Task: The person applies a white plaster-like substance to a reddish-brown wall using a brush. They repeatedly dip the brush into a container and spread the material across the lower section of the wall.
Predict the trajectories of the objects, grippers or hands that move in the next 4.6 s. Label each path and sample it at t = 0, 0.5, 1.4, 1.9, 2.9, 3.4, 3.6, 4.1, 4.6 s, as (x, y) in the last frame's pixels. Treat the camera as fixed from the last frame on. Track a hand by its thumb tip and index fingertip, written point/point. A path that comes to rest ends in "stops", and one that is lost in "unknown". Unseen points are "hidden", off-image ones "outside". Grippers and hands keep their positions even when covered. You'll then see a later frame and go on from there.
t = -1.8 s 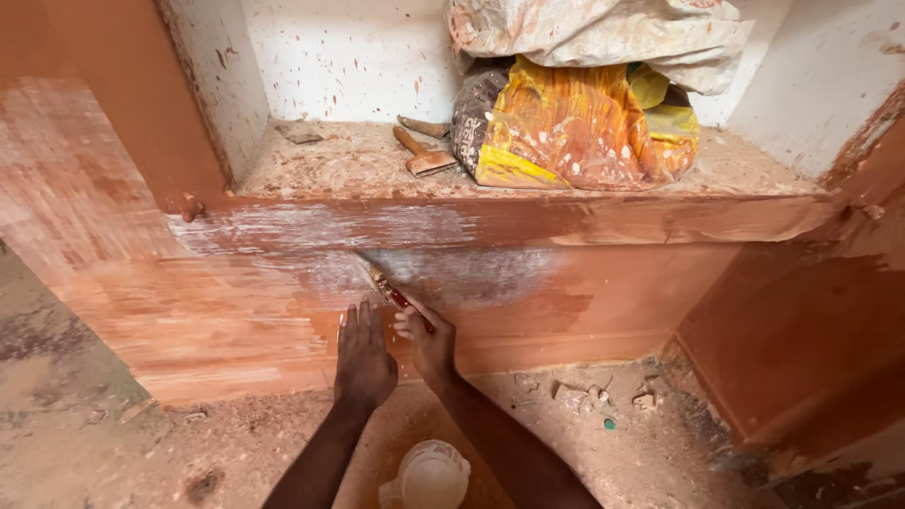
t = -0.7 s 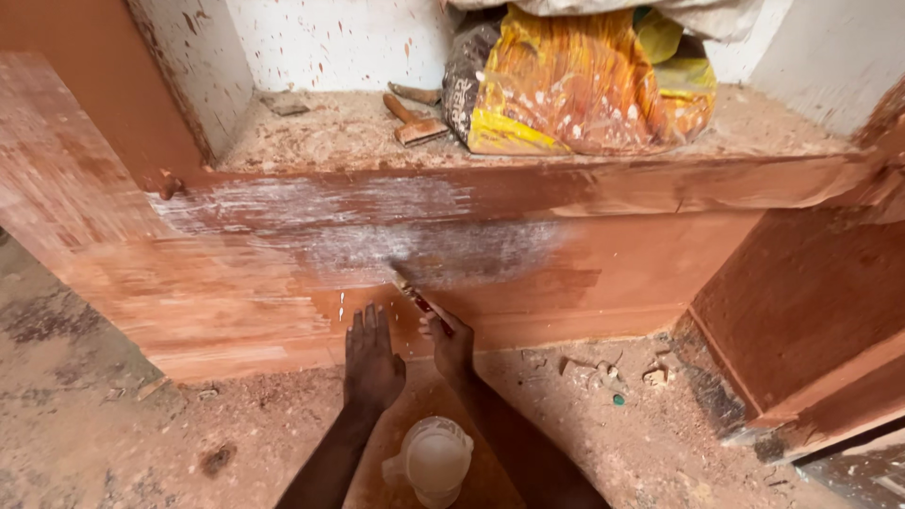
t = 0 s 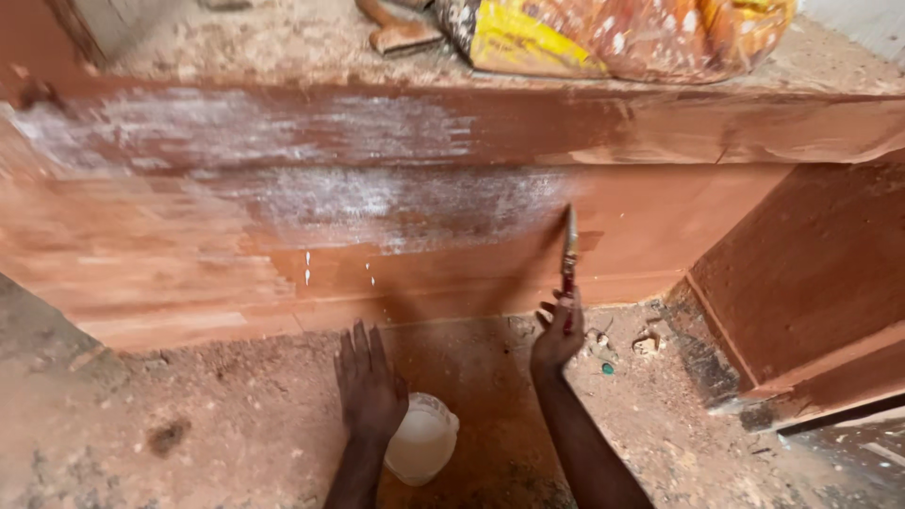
red-handled paintbrush: (568, 269) (431, 284) (437, 311) (425, 325) (390, 425) (411, 423) (416, 418) (410, 429) (412, 432)
left hand: (399, 377)/(370, 328) (412, 364)/(390, 313) (452, 369)/(451, 333) (429, 369)/(434, 343) (401, 424)/(405, 424) (411, 432)/(417, 425) (417, 423)/(418, 413) (414, 440)/(406, 435) (413, 443)/(417, 427)
right hand: (564, 297)/(571, 284) (456, 308)/(450, 301) (456, 357)/(460, 332) (418, 379)/(438, 335) (451, 329)/(447, 308) (438, 349)/(431, 330) (441, 346)/(435, 327) (432, 344)/(427, 327) (426, 342)/(421, 327)

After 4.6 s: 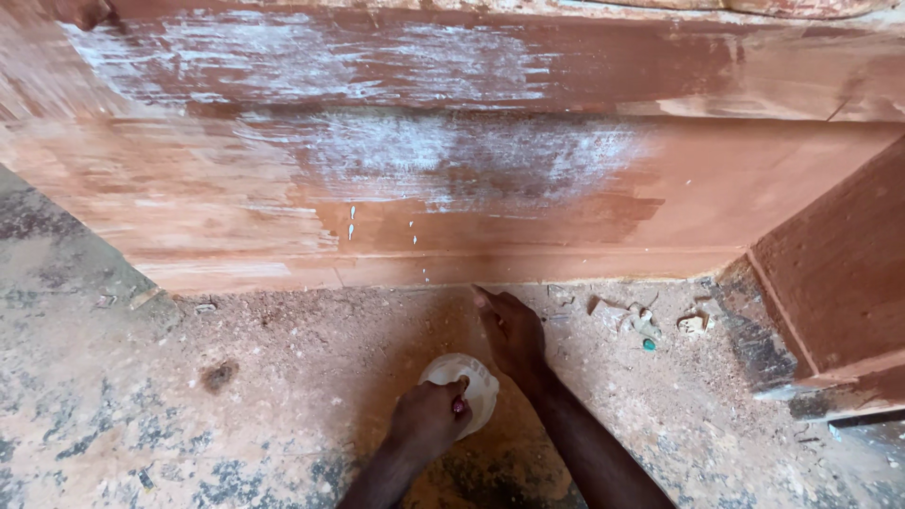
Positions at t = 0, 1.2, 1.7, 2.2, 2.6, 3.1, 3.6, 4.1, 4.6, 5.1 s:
red-handled paintbrush: (461, 392) (339, 278) (403, 237) (440, 242) (307, 255) (410, 252) (285, 244) (273, 235) (350, 228) (231, 218)
left hand: (462, 403)/(465, 387) (347, 302)/(325, 275) (414, 259)/(398, 238) (437, 265)/(426, 244) (321, 265)/(295, 255) (415, 276)/(404, 254) (285, 256)/(273, 237) (284, 244)/(273, 225) (342, 236)/(338, 218) (254, 230)/(229, 213)
right hand: (481, 303)/(474, 287) (474, 261)/(464, 246) (498, 262)/(488, 246) (486, 271)/(493, 232) (456, 291)/(467, 239) (439, 284)/(454, 234) (394, 276)/(403, 222) (402, 278)/(423, 224) (452, 278)/(476, 226) (449, 281)/(472, 229)

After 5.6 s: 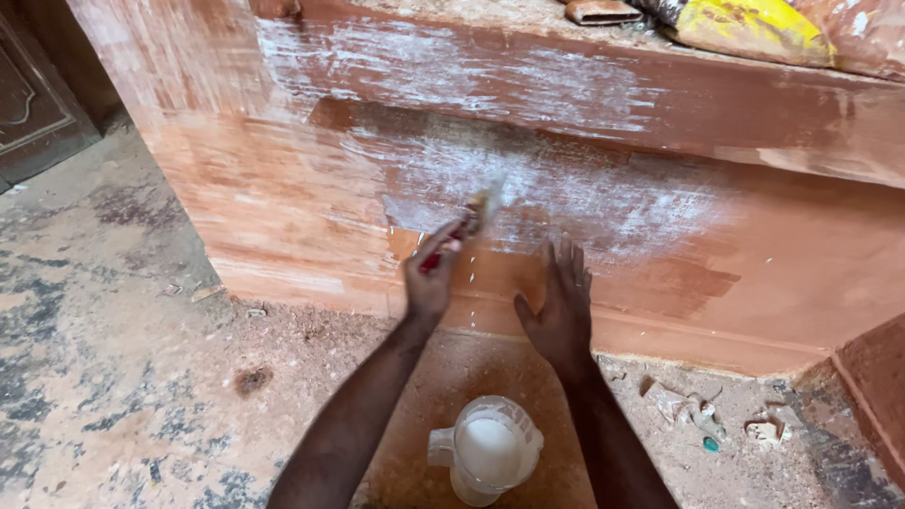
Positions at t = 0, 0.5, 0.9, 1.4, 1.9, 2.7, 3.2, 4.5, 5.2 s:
red-handled paintbrush: (465, 226) (319, 198) (458, 232) (395, 243) (426, 258) (328, 260) (487, 301) (488, 412) (502, 407)
left hand: (456, 244)/(453, 221) (337, 215)/(318, 195) (463, 250)/(458, 229) (395, 250)/(389, 232) (437, 268)/(433, 249) (344, 269)/(331, 254) (485, 300)/(489, 285) (496, 403)/(491, 404) (511, 409)/(499, 406)
right hand: (515, 296)/(550, 242) (512, 290)/(547, 232) (521, 284)/(558, 230) (524, 290)/(563, 237) (518, 296)/(549, 241) (514, 310)/(541, 257) (512, 309)/(541, 254) (532, 307)/(565, 255) (530, 316)/(560, 264)

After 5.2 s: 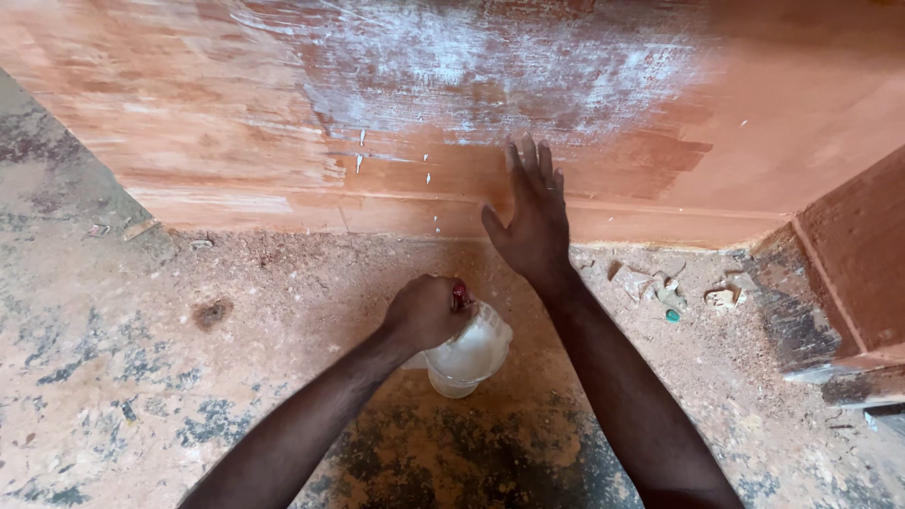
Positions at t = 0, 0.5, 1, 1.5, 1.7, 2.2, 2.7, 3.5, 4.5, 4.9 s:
red-handled paintbrush: (462, 308) (464, 311) (451, 309) (429, 264) (382, 199) (385, 157) (502, 197) (262, 172) (286, 175) (368, 154)
left hand: (472, 309)/(460, 308) (474, 312)/(461, 308) (456, 305)/(445, 307) (428, 259)/(429, 255) (376, 205)/(374, 184) (400, 173)/(382, 156) (506, 204)/(500, 185) (274, 176)/(257, 165) (297, 179)/(288, 163) (381, 168)/(383, 164)
right hand: (484, 209)/(514, 142) (482, 212)/(509, 144) (477, 215)/(502, 145) (495, 195)/(534, 127) (508, 185)/(552, 120) (499, 186)/(539, 127) (482, 152)/(517, 78) (475, 178)/(492, 109) (497, 200)/(531, 143) (487, 198)/(521, 138)

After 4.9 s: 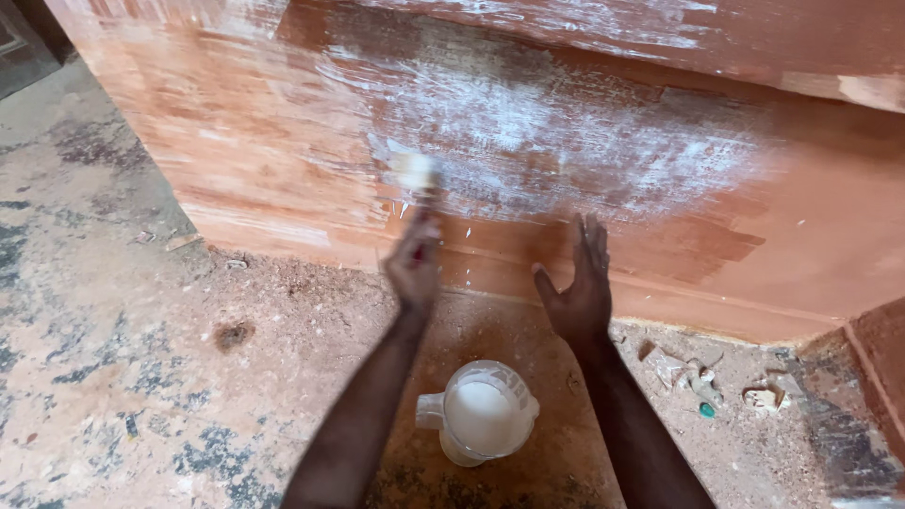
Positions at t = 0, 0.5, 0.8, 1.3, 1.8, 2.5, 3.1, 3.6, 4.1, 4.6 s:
red-handled paintbrush: (423, 209) (469, 205) (331, 188) (512, 216) (386, 186) (544, 211) (319, 177) (489, 273) (510, 366) (493, 405)
left hand: (433, 224)/(436, 220) (458, 222)/(456, 207) (348, 202)/(341, 186) (517, 241)/(518, 221) (392, 196)/(385, 179) (534, 236)/(538, 223) (343, 196)/(343, 186) (506, 287)/(502, 248) (441, 254)/(445, 246) (402, 261)/(402, 260)
right hand: (535, 268)/(579, 215) (537, 263)/(585, 208) (541, 267)/(590, 211) (537, 261)/(587, 202) (557, 270)/(605, 213) (548, 278)/(591, 220) (539, 289)/(579, 234) (483, 299)/(503, 261) (505, 367)/(527, 362) (488, 410)/(497, 395)

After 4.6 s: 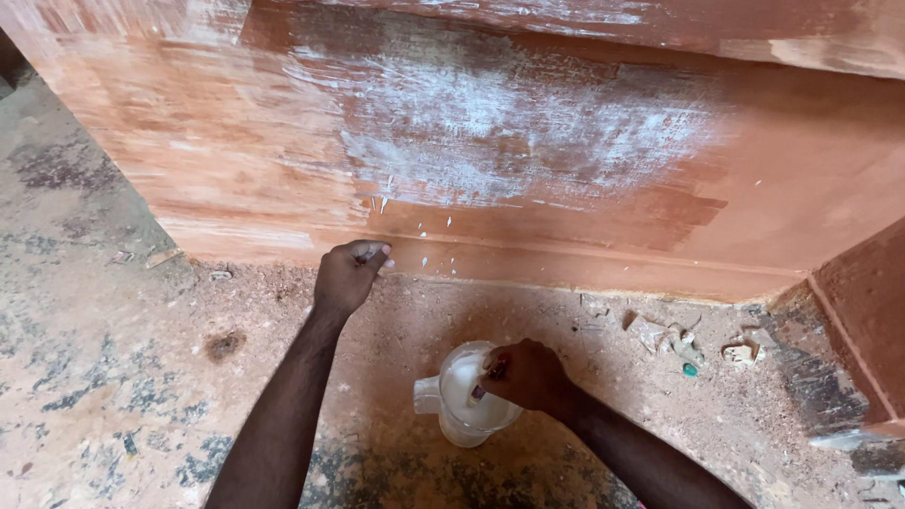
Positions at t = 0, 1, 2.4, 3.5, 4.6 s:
red-handled paintbrush: (486, 379) (548, 399) (596, 361) (548, 155) (507, 146)
left hand: (386, 251)/(386, 251) (474, 306)/(469, 255) (472, 254)/(477, 189) (547, 233)/(514, 158) (474, 227)/(461, 143)
right hand: (482, 384)/(490, 370) (559, 415)/(555, 393) (630, 346)/(613, 366) (575, 167)/(558, 165) (520, 159)/(509, 153)

